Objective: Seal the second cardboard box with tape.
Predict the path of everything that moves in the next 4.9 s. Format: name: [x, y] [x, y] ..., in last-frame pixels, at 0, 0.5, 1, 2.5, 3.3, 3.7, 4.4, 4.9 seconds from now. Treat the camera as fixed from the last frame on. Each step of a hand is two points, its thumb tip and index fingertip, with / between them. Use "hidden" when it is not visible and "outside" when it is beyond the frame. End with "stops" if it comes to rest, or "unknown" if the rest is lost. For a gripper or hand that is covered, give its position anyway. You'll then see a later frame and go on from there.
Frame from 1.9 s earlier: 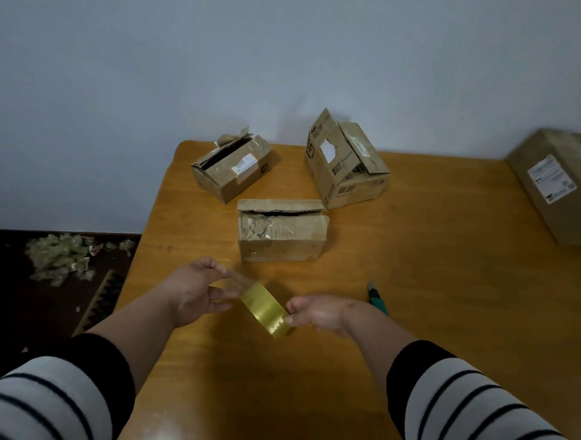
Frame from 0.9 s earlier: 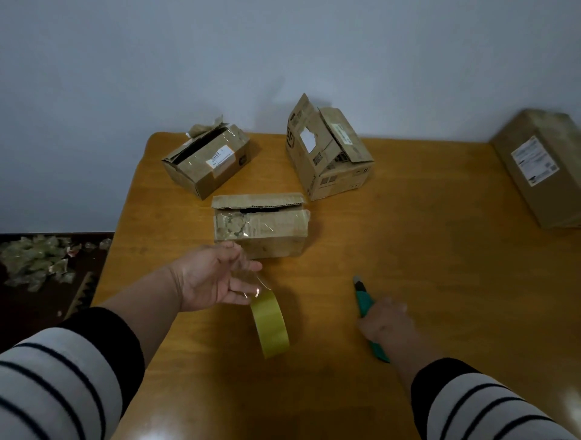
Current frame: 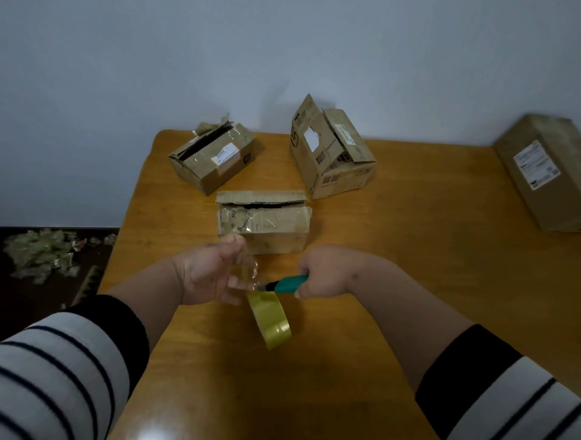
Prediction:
yellowish packing tape roll: [270, 318] [280, 318] [252, 267] stops
green utility knife: [292, 285] [288, 281] [304, 275] hidden [297, 272] [297, 272] [297, 272] hidden
cut strip of clear tape: hidden hidden [239, 251] [224, 247] [224, 221] [221, 217] [225, 214] [214, 220]
left hand: [246, 243]/[252, 252] [248, 246]/[252, 251] [239, 240]/[248, 238] [200, 226]/[238, 244] [201, 204]/[233, 222] [200, 200]/[232, 219] [198, 199]/[230, 218] [195, 199]/[229, 221]
right hand: [295, 292]/[305, 283] [289, 286]/[297, 281] [298, 278]/[307, 274] [238, 245]/[234, 239] [228, 227]/[224, 217] [230, 212]/[221, 207] [247, 216]/[240, 191] [225, 225]/[222, 214]

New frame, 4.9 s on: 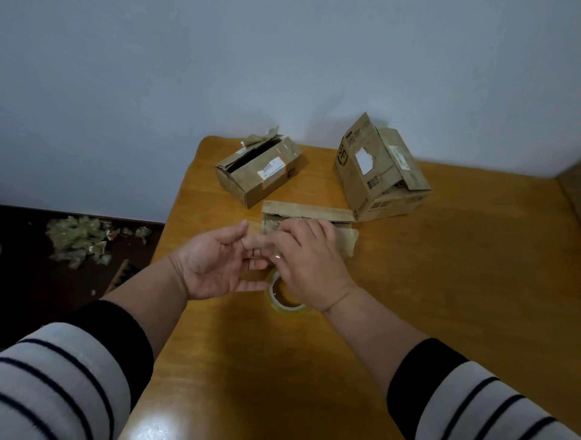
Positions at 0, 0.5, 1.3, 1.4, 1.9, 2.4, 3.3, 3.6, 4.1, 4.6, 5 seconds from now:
cut strip of clear tape: [265, 247] [268, 244] [271, 229] [272, 228] [277, 230] [277, 232] [276, 232] [275, 233] [274, 231] [274, 224] [274, 225]
left hand: [248, 223]/[280, 248] [250, 243]/[255, 228] [255, 223]/[254, 224] [251, 221]/[254, 223] [268, 233]/[258, 226] [265, 221]/[257, 228] [264, 225]/[255, 229] [262, 224]/[256, 230] [243, 223]/[247, 216] [265, 219]/[269, 221] [257, 224]/[255, 219]
right hand: [276, 252]/[275, 241] [275, 235]/[271, 240] [285, 218]/[279, 211] [284, 218]/[285, 200] [290, 220]/[293, 192] [288, 225]/[293, 191] [293, 229]/[295, 194] [300, 233]/[293, 199] [288, 247]/[288, 233] [284, 262]/[282, 226] [292, 256]/[287, 230]

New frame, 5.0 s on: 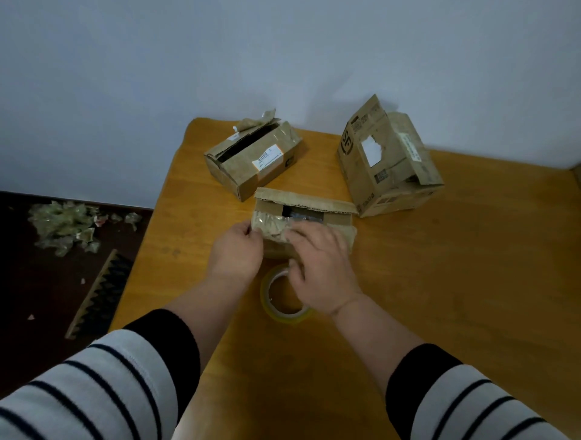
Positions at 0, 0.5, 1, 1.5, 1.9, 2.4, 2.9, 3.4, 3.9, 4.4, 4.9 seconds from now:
yellowish packing tape roll: [287, 294] [287, 294] [287, 294] [283, 354] [270, 355] [219, 380] [173, 411] [250, 397] [245, 406] [221, 419] [258, 399]
small plain cardboard box: [303, 225] [292, 229] [282, 253] [280, 283] stops
left hand: [252, 224]/[250, 217] [276, 244]/[269, 199] [263, 274]/[250, 225] [188, 292]/[158, 268] [221, 368]/[221, 341] [183, 361]/[202, 329] [131, 363]/[166, 335] [218, 356]/[228, 318] [228, 388]/[237, 324] outside/[236, 384] [241, 427]/[248, 429]
right hand: [291, 261]/[285, 231] [304, 239]/[318, 207] [290, 266]/[304, 227] [272, 375]/[282, 363] [269, 376]/[269, 366] [234, 422]/[215, 377] [161, 427]/[153, 412] [222, 395]/[225, 384] [243, 409]/[223, 384] [244, 343]/[211, 352] [280, 321]/[237, 344]

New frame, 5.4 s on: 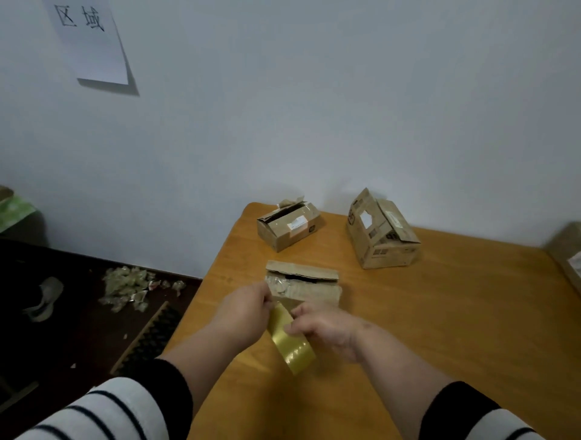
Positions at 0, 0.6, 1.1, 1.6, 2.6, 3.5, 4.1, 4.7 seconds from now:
yellowish packing tape roll: [290, 338] [291, 330] [299, 332] [328, 312] [323, 260] stops
left hand: [270, 296]/[272, 303] [243, 291]/[247, 297] [245, 293]/[248, 299] [235, 286]/[236, 287] [252, 260]/[256, 261] [259, 269]/[259, 270] [260, 271]/[257, 276] [265, 280]/[261, 276]
right hand: [282, 327]/[282, 326] [267, 312]/[282, 318] [298, 328]/[302, 331] [324, 290]/[323, 296] [313, 239]/[322, 248] [306, 243]/[321, 247] stops

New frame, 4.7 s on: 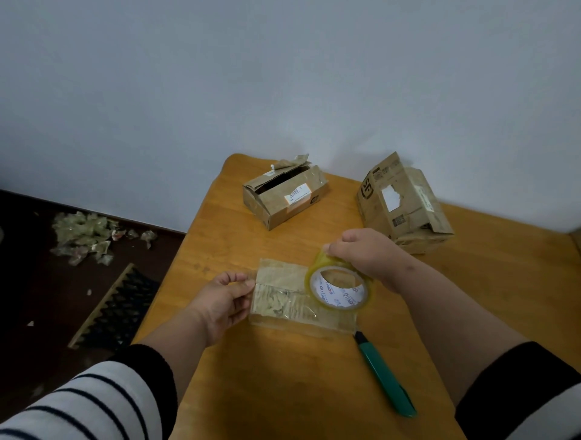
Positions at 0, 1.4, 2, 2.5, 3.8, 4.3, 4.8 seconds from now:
yellowish packing tape roll: [339, 279] [339, 292] [375, 298] [397, 314] [379, 325] [377, 327] [373, 330]
small plain cardboard box: [303, 298] [315, 305] [318, 306] [317, 308] [307, 308] [304, 308] [300, 308]
left hand: [255, 286]/[249, 280] [303, 333]/[286, 251] [308, 331]/[289, 252] [306, 331]/[290, 253] [330, 345]/[336, 291] [338, 349]/[346, 292] [328, 353]/[337, 288]
right hand: [323, 246]/[344, 258] [323, 263]/[344, 284] [357, 272]/[389, 284] [366, 291]/[378, 276] [354, 308]/[365, 296] [354, 308]/[364, 300] [351, 310]/[361, 300]

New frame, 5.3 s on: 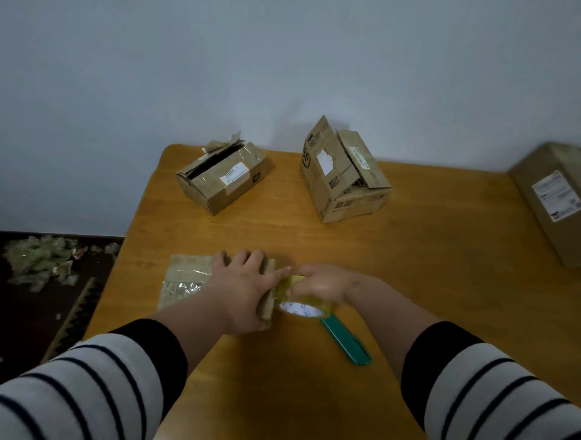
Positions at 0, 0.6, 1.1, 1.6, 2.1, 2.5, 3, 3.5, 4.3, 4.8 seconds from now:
yellowish packing tape roll: [302, 298] [266, 243] [268, 255] [295, 269] [274, 278] [272, 284] [259, 293] [251, 258] [283, 263] [316, 258]
small plain cardboard box: [218, 291] [244, 298] [207, 302] [185, 307] [166, 313] [182, 298] [183, 299] [221, 305] [212, 310] [200, 315]
left hand: [273, 321]/[292, 259] [255, 316]/[208, 220] [210, 332]/[162, 240] [190, 341]/[164, 260] [161, 353]/[141, 272] [209, 324]/[186, 252] [230, 315]/[221, 232] [218, 320]/[191, 249] [193, 349]/[145, 266] [176, 367]/[139, 290]
right hand: [285, 289]/[288, 283] [268, 214]/[261, 220] [239, 222]/[283, 228] [259, 250]/[287, 246] [229, 260]/[257, 243] [232, 271]/[258, 260] [230, 280]/[250, 279] [250, 233]/[252, 240] [253, 247]/[279, 245] [274, 258]/[296, 229]

